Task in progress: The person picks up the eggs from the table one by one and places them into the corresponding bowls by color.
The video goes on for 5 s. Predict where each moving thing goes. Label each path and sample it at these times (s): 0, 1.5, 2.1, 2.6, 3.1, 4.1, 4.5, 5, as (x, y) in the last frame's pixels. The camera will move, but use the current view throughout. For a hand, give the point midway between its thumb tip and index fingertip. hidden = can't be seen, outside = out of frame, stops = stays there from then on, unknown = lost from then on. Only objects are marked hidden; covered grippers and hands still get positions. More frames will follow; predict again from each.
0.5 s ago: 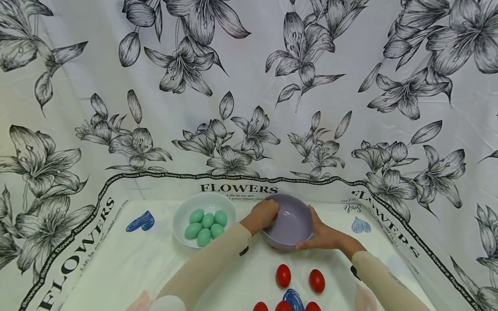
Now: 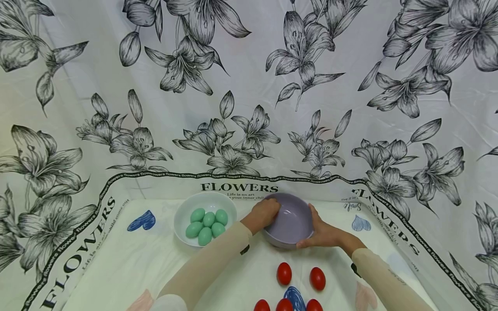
red egg: (284, 274) (284, 274) (284, 273) (292, 270) (285, 223) (280, 219) stops
left hand: (269, 217) (287, 273) (285, 277) (293, 272) (286, 226) (277, 225) (279, 223) (280, 222)

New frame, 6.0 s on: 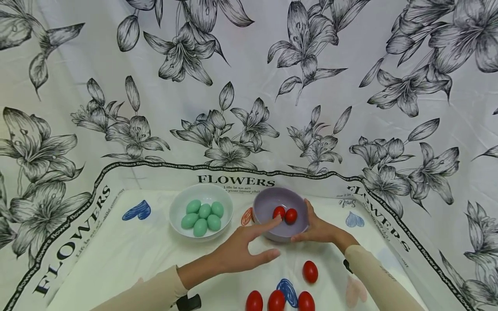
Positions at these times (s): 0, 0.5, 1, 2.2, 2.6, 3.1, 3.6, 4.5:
red egg: (254, 301) (254, 301) (253, 302) (261, 219) (270, 206) stops
left hand: (275, 239) (256, 294) (253, 306) (261, 221) (269, 208) (266, 212) (266, 214) (278, 203)

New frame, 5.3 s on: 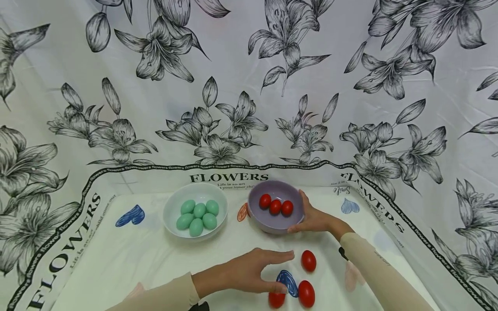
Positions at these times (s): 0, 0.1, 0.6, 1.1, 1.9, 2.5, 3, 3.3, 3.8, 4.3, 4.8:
red egg: (277, 297) (277, 297) (277, 295) (276, 295) (264, 220) (266, 208) stops
left hand: (286, 274) (284, 282) (277, 300) (278, 301) (265, 223) (263, 212) (263, 217) (261, 218) (263, 215) (276, 202) (317, 236)

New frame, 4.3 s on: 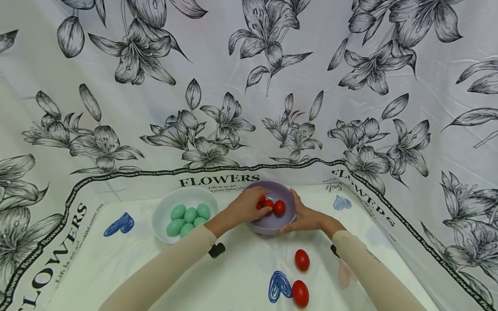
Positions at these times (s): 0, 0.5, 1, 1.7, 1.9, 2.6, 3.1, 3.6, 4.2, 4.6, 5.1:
red egg: (302, 260) (302, 260) (302, 260) (303, 261) (303, 260) (297, 247) (273, 209) (274, 217) (272, 218) stops
left hand: (267, 203) (306, 235) (299, 256) (302, 263) (303, 263) (295, 249) (271, 215) (272, 223) (266, 218) (268, 215) (271, 213)

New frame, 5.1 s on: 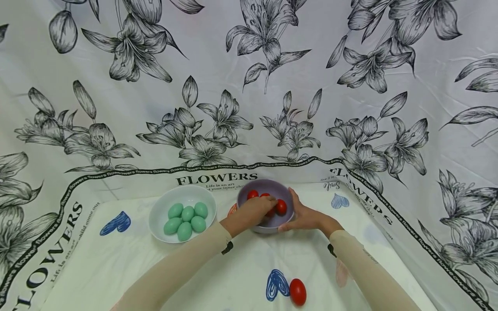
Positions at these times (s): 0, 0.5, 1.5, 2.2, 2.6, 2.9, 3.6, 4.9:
red egg: (298, 292) (298, 292) (298, 292) (298, 293) (298, 288) (298, 275) (272, 211) (266, 213)
left hand: (268, 212) (286, 207) (302, 292) (300, 294) (300, 289) (300, 276) (272, 213) (262, 221)

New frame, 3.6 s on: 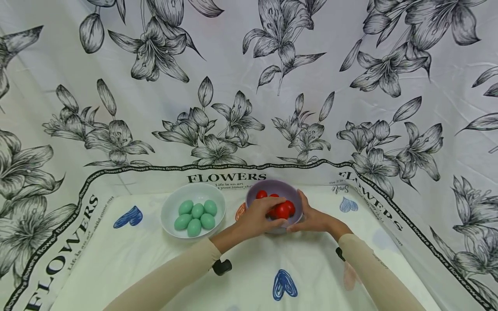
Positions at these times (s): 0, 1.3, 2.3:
left hand: (282, 213) (271, 221) unknown

